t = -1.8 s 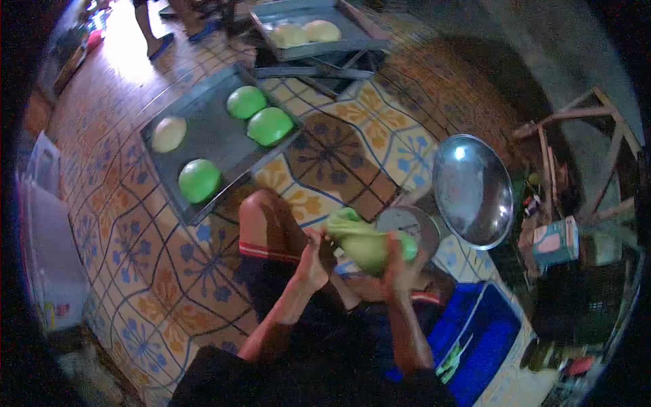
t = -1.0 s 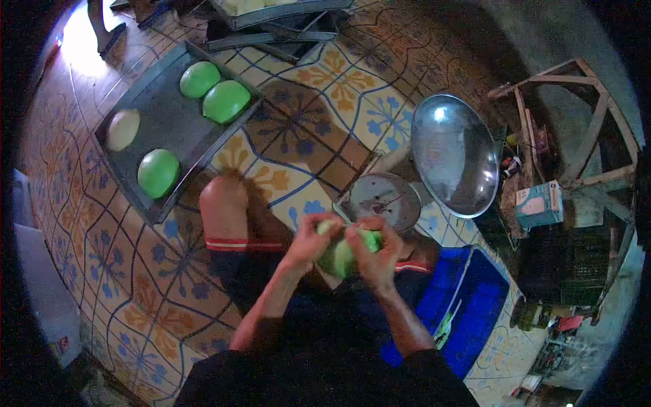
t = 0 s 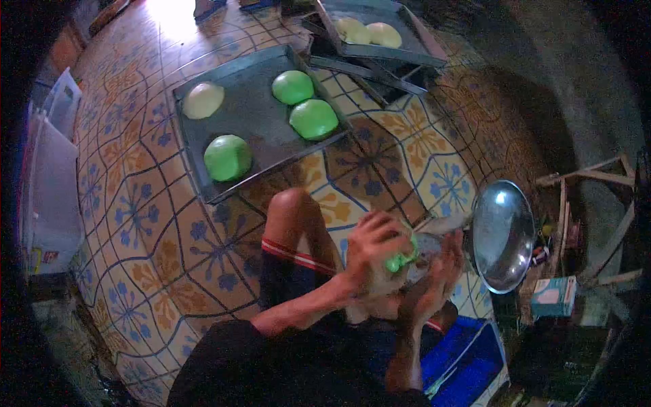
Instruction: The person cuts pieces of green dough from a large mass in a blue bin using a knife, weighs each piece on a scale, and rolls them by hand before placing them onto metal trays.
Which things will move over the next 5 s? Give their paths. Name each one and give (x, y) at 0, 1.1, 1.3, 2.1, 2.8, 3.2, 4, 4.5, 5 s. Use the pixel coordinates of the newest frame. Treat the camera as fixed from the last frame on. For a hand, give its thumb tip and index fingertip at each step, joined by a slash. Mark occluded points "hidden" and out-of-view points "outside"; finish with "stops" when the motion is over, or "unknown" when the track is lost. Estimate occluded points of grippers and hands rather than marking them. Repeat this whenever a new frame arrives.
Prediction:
green dough ball: (399, 255) (274, 119) stops
long knife with dark handle: (444, 379) (444, 379) (438, 385) (453, 403) (433, 385) (425, 388) (475, 342) (498, 382) (508, 392)
large piece of green dough: hidden (464, 364) (464, 364) (436, 351) (494, 387) (526, 381) (571, 341) (591, 326) (536, 225)
left hand: (396, 262)/(403, 247) (413, 349)/(399, 344) (455, 384)/(445, 377) (445, 362)/(449, 347) (498, 399)/(507, 389) (542, 389)/(562, 367) unknown
right hand: (432, 260)/(457, 237) (471, 378)/(473, 375) (419, 403)/(428, 400) outside (440, 397)/(448, 390) (433, 402)/(441, 387) (476, 363)/(493, 359) (486, 378)/(486, 374) (495, 391)/(496, 384)

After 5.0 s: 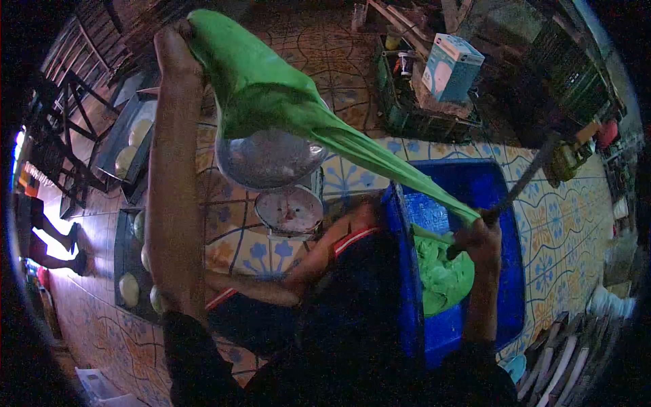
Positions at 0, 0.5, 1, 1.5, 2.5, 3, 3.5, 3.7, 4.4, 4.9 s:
long knife with dark handle: (514, 190) (516, 274) (519, 247) (547, 223) hidden hidden hidden hidden hidden hidden
large piece of green dough: (275, 92) (254, 80) (280, 88) (266, 87) (386, 177) (463, 190) (441, 147) (319, 73) (268, 137) (268, 137)
shiny steel weighing bowl: (271, 151) (271, 151) (271, 151) (271, 151) (271, 151) (240, 162) (215, 124) (274, 139) (276, 142) (279, 138)
left hand: (183, 15)/(195, 12) (205, 34)/(212, 31) (218, 22)/(231, 33) (196, 19)/(205, 40) (267, 204)/(275, 170) (215, 189)/(221, 186) (197, 182)/(188, 177) (254, 187)/(246, 171) (242, 174)/(239, 168) (213, 239)/(214, 234)
right hand: (475, 220)/(473, 209) (497, 270)/(492, 269) (510, 239)/(505, 232) (530, 239)/(525, 235) (382, 162)/(388, 133) (437, 161)/(446, 149) (426, 123)/(435, 102) (286, 71)/(305, 44) (226, 79)/(237, 51) (448, 198)/(449, 189)

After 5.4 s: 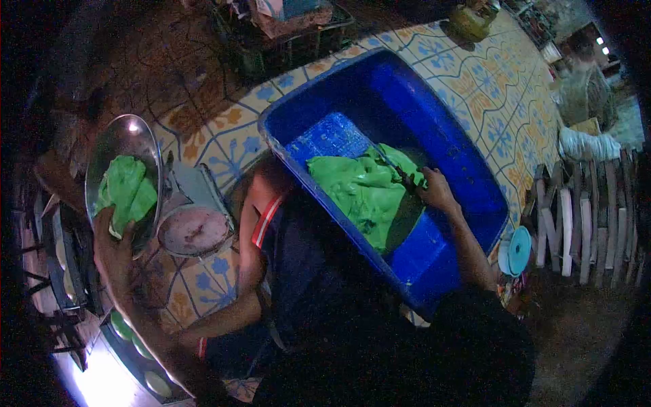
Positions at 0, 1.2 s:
long knife with dark handle: (397, 168) (579, 83)
left hand: (124, 221)/(110, 207) (95, 203)/(91, 189)
right hand: (421, 187)/(423, 170) (594, 134)/(595, 108)

